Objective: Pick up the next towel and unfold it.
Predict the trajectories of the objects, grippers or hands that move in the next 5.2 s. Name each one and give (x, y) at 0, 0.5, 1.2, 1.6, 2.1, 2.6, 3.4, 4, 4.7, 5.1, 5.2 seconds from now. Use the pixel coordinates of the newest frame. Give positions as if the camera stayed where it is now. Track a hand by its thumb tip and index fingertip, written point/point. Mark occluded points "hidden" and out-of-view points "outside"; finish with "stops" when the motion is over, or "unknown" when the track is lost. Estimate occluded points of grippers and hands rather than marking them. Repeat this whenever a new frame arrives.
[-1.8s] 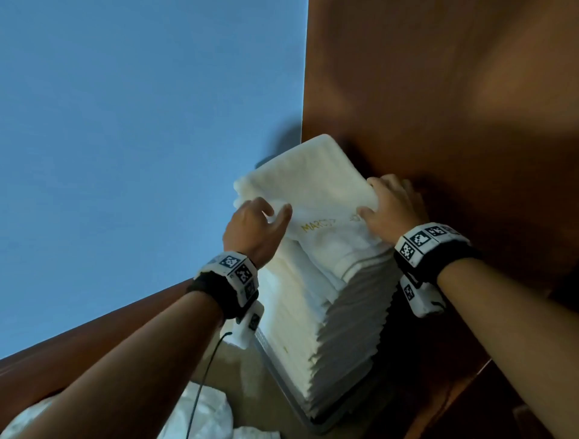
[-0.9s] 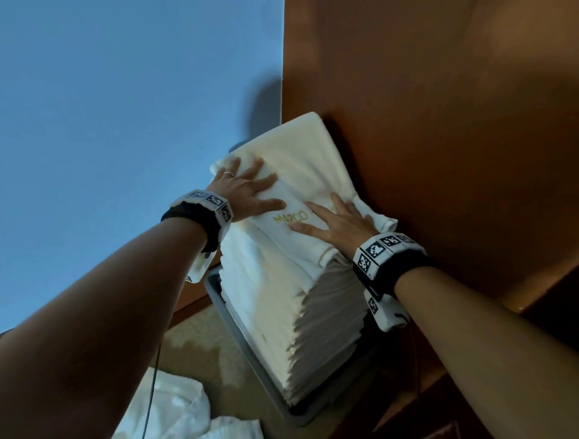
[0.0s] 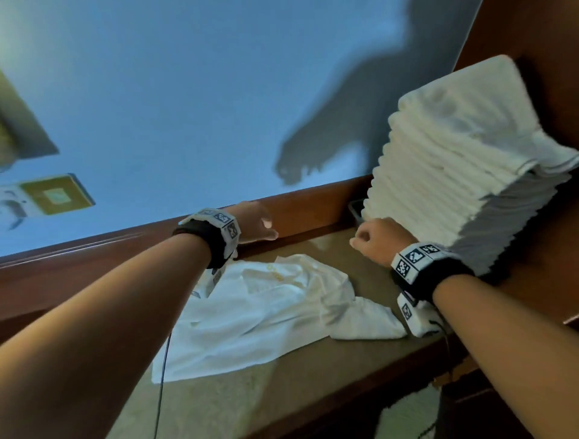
white hotel towel with gold lettering: (262, 312) (262, 312) (262, 312) (194, 322) outside outside outside outside outside outside outside
left hand: (277, 235)/(268, 233) (245, 286)/(241, 278) (247, 291)/(244, 296) (153, 274)/(152, 277) outside outside outside unknown
right hand: (351, 243)/(362, 252) (300, 286)/(300, 285) (283, 272)/(287, 275) (193, 242)/(184, 244) outside outside outside unknown

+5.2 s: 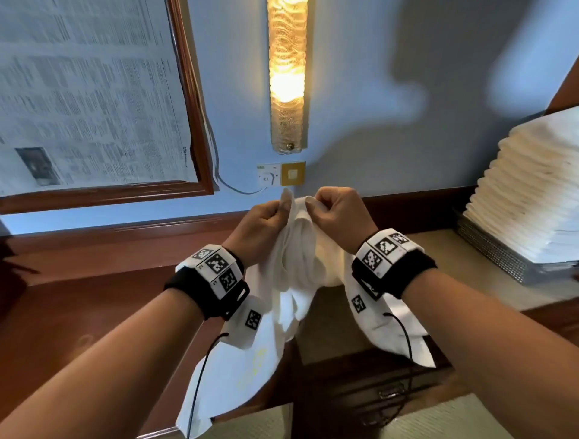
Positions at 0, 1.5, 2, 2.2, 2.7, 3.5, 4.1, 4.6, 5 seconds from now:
white hotel towel with gold lettering: (294, 285) outside outside outside outside hidden hidden outside outside
left hand: (294, 190)/(295, 225) outside (16, 401)/outside (8, 387)/outside (20, 433)/outside unknown
right hand: (304, 197)/(323, 216) (227, 403)/(225, 415) (56, 432)/(107, 432) outside (237, 335)/(234, 349) unknown

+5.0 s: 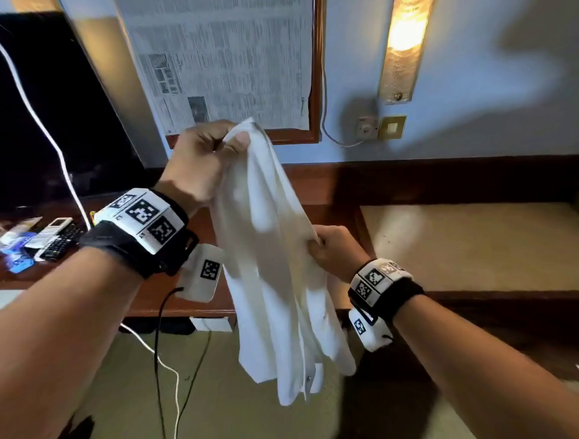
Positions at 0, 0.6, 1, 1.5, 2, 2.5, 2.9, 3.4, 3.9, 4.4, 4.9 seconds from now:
white hotel towel with gold lettering: (276, 267) (266, 273) (264, 292) (279, 287) (282, 299) (300, 276) (328, 249) (321, 275) (289, 265) (307, 252) (291, 309)
left hand: (247, 134)/(251, 149) (201, 140)/(200, 161) (284, 185)/(286, 194) (254, 167)/(250, 183) (250, 172)/(253, 182) (315, 195)/(316, 203) (311, 213)/(312, 217) (312, 210)/(312, 219) (282, 234)/(277, 244) (233, 264)/(230, 270) (184, 247)/(188, 248)
right hand: (307, 240)/(311, 252) (385, 284)/(382, 281) (282, 199)/(294, 213) (327, 296)/(338, 312) (424, 343)/(417, 343) (319, 196)/(319, 201) (320, 121)/(310, 122) (331, 196)/(327, 196) (323, 171)/(313, 167) (348, 160)/(343, 153) (385, 258)/(376, 256)

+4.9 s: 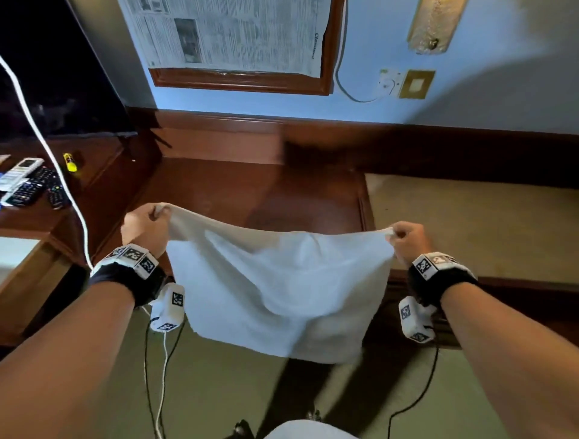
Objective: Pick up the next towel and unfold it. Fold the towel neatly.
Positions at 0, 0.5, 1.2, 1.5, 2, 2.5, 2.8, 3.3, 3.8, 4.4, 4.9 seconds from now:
white hotel towel with gold lettering: (280, 285) (248, 279) (245, 222) (256, 201) (262, 222) (262, 212) (262, 214) (260, 212) (258, 211) (256, 212) (256, 218)
left hand: (164, 209)/(169, 210) (94, 231)/(105, 231) (123, 164)/(131, 160) (164, 137)/(166, 139) (233, 216)/(223, 203) (230, 224)/(223, 212) (233, 214)/(226, 199) (232, 223)/(225, 207) (225, 237)/(220, 225) (207, 285)/(198, 255) (180, 281)/(197, 265)
right hand: (388, 238)/(379, 237) (411, 248)/(407, 240) (374, 181)/(382, 171) (361, 153)/(368, 150) (311, 224)/(321, 213) (306, 229)/(314, 218) (306, 219)/(314, 207) (304, 229)/(314, 216) (303, 249)/(313, 234) (303, 282)/(321, 257) (338, 294)/(328, 283)

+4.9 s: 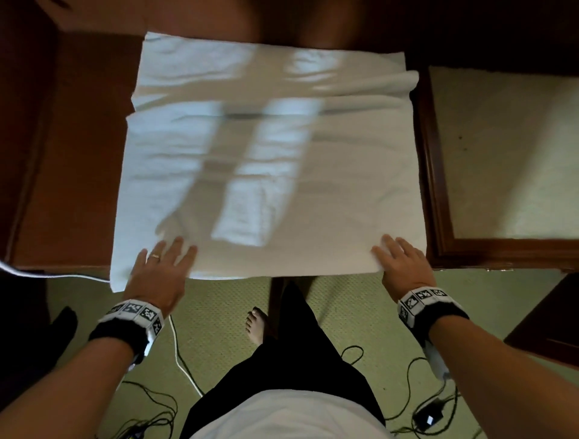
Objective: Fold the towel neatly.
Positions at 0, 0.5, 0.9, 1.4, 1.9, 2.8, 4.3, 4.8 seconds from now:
white hotel towel with gold lettering: (270, 167) (278, 173) (281, 150) (280, 141) (278, 156) (277, 156) (282, 157) (285, 178)
left hand: (171, 282)/(188, 250) (145, 232)/(146, 239) (153, 152)/(163, 155) (205, 170)/(193, 138) (255, 226)/(243, 193) (238, 212)/(229, 178) (217, 63)/(209, 59) (201, 109)/(177, 114)
right hand: (399, 281)/(381, 261) (414, 229)/(403, 234) (403, 158)/(394, 161) (368, 164)/(374, 142) (306, 209)/(314, 181) (323, 205)/(332, 175) (366, 72)/(367, 72) (392, 114)/(396, 123)

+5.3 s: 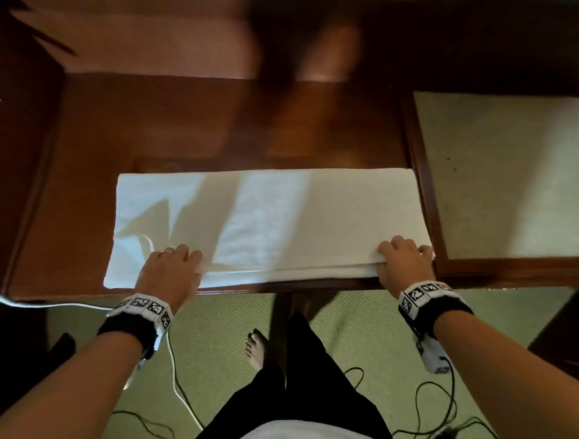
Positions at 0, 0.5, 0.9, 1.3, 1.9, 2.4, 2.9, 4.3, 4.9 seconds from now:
white hotel towel with gold lettering: (269, 226) (268, 200) (261, 210) (262, 202) (258, 202) (252, 205) (252, 203) (306, 155) (288, 180)
left hand: (187, 287)/(188, 270) (203, 240)/(213, 218) (195, 273)/(214, 238) (196, 254)/(199, 227) (202, 233)/(192, 217) (220, 224)/(204, 197) (240, 220)/(223, 193) (244, 188)/(242, 170) (222, 223)/(246, 194)
right hand: (384, 269)/(382, 257) (383, 241)/(370, 215) (381, 261)/(364, 235) (394, 265)/(379, 238) (310, 231)/(300, 218) (269, 226)/(273, 200) (372, 213)/(381, 194) (375, 68)/(385, 53) (283, 247)/(275, 227)

